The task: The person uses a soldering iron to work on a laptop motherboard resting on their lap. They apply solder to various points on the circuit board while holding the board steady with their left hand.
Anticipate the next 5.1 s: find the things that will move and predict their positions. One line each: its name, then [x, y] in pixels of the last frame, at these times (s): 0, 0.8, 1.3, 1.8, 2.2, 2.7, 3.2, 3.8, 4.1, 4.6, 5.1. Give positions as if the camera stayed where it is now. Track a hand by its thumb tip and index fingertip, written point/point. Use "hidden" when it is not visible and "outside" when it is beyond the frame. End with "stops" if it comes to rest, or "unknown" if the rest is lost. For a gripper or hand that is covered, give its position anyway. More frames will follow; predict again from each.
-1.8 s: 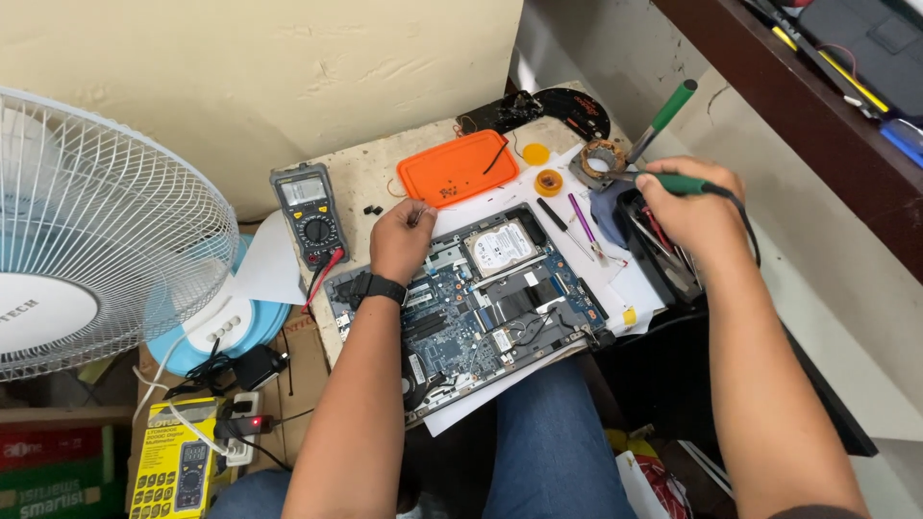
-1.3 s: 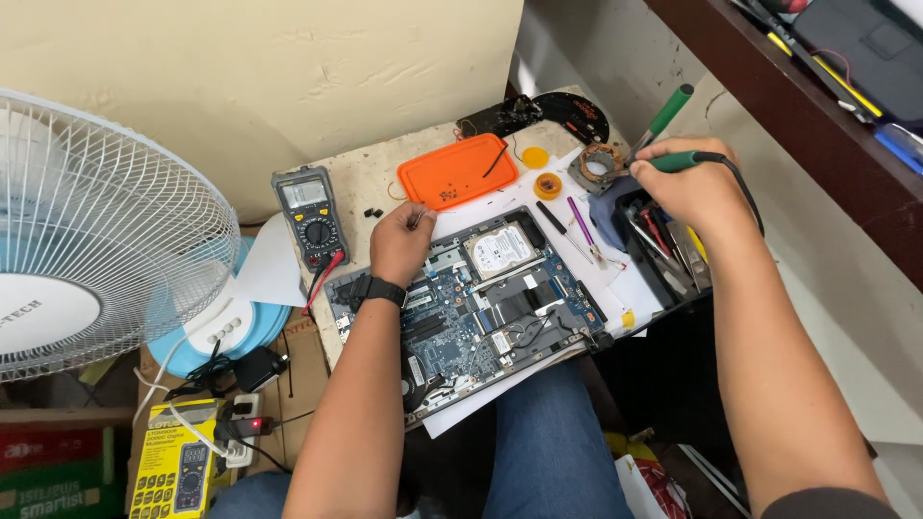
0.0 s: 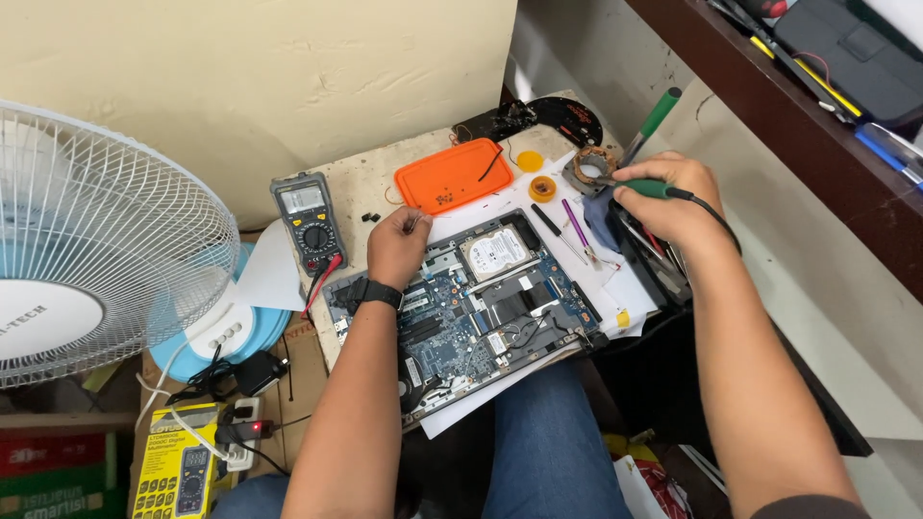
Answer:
green-handled soldering iron: [643, 187] [669, 197] [660, 204] [701, 223] [701, 222] [642, 230] [626, 238] [625, 237] [625, 235] [628, 238] [639, 235]
right hand: [624, 190]/[619, 174] [650, 188]/[655, 177] [635, 194]/[641, 186] [721, 212]/[700, 217] [725, 211]/[701, 212] [625, 225]/[631, 203] [616, 232]/[614, 210] [611, 229]/[610, 208] [611, 228]/[610, 206] [614, 226]/[613, 203] [622, 235]/[632, 214]

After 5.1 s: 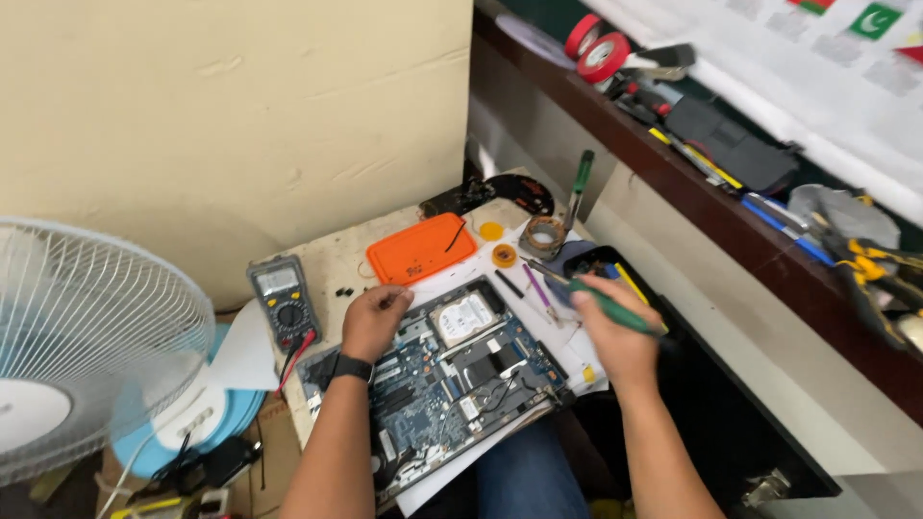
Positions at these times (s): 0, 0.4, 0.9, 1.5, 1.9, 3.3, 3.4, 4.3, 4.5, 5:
green-handled soldering iron: [590, 294] [580, 319] [530, 306] [552, 264] [554, 263] [559, 261] [562, 263] [550, 265] stops
left hand: [408, 295]/[406, 292] [404, 291]/[404, 287] [402, 292]/[404, 290] [405, 294]/[406, 291] [404, 291]/[406, 292] [479, 251]/[479, 246] stops
right hand: [575, 294]/[581, 276] [598, 318]/[581, 307] [531, 304]/[535, 294] [535, 266]/[543, 251] [537, 263]/[543, 250] [556, 266]/[560, 252] [557, 268]/[561, 255] [544, 266]/[547, 253] stops

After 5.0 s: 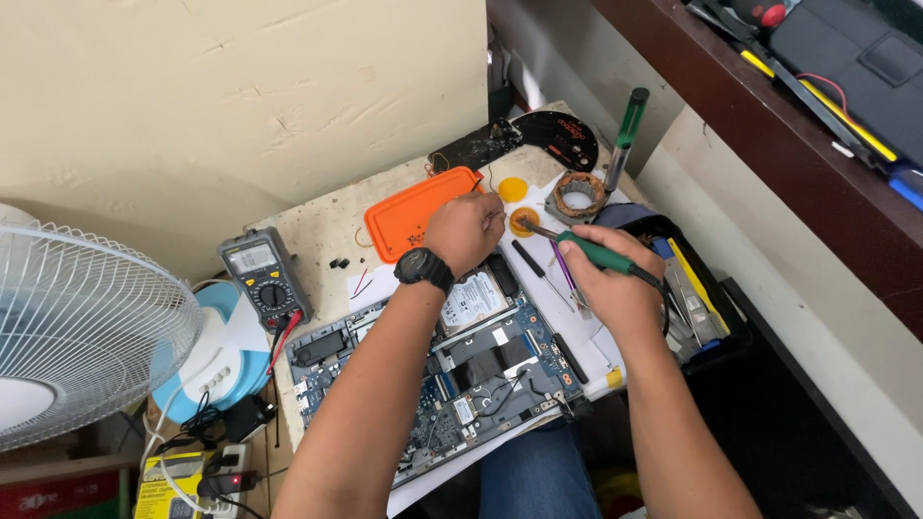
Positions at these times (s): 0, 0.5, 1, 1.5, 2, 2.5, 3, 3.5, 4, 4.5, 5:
green-handled soldering iron: [575, 244] [579, 242] [583, 241] [580, 245] [599, 274] [595, 394] [557, 408] [555, 414] [550, 415] [519, 391] [520, 394]
thin solder wire: [506, 215] [508, 216] [508, 216] [506, 217] hidden hidden hidden hidden [362, 499] [368, 452] [383, 448]
left hand: [498, 218]/[503, 211] [502, 218]/[505, 211] [501, 216]/[505, 209] [499, 214]/[498, 211] [385, 316]/[389, 327] [327, 495]/[331, 497] [334, 510]/[341, 514] outside [343, 513]/outside [350, 457]/[357, 459] [365, 447]/[373, 453]
right hand: [568, 244]/[574, 226] [576, 243]/[582, 225] [578, 242]/[587, 228] [575, 246]/[582, 232] [592, 273]/[590, 252] [605, 401]/[597, 378] [555, 403]/[553, 394] [553, 403]/[549, 404] [549, 405]/[547, 402] [513, 379]/[517, 376] [512, 380]/[517, 379]

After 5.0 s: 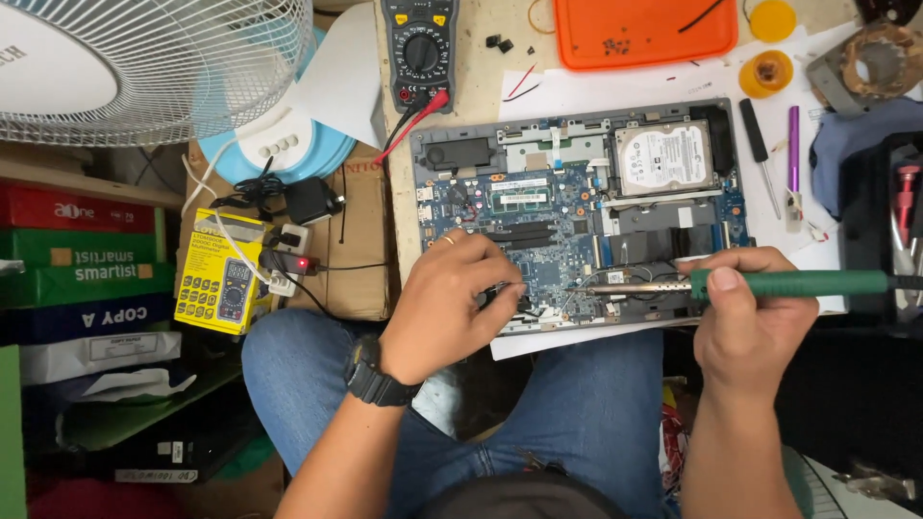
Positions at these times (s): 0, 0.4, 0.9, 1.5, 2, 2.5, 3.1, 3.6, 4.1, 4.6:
green-handled soldering iron: [712, 285] [701, 285] [695, 284] [688, 284] [685, 282] [684, 282] [684, 281] [691, 282] [742, 281] [699, 279]
right hand: [717, 269]/[709, 267] [703, 271]/[696, 268] [698, 270]/[690, 272] [688, 269]/[683, 273] [687, 269]/[679, 271] [686, 267]/[680, 269] [685, 267]/[679, 269] [696, 268]/[687, 266] [752, 266]/[731, 268] [710, 263]/[691, 263]

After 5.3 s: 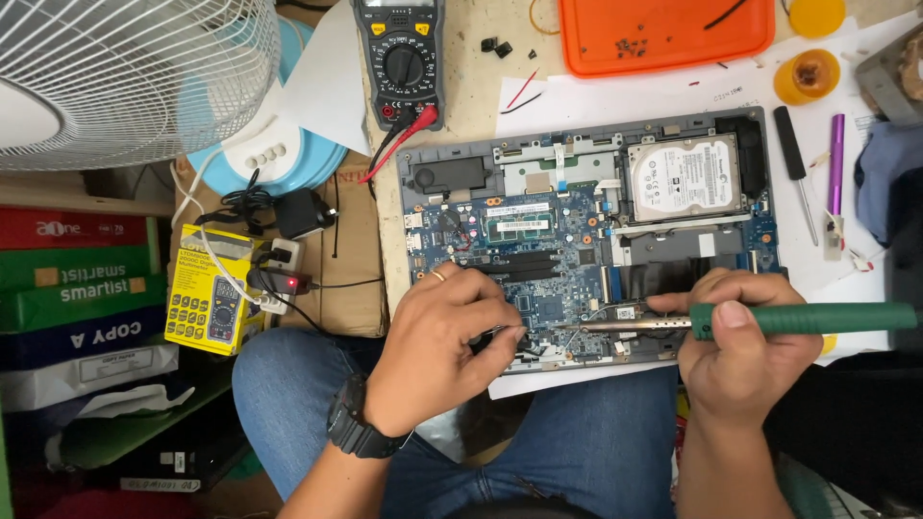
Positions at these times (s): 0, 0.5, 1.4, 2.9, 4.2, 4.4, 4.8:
right hand: [727, 305]/[711, 301] [723, 304]/[707, 303] [722, 304]/[706, 300] [708, 303]/[697, 299] [707, 300]/[696, 299] [707, 300]/[697, 298] [717, 300]/[700, 298]

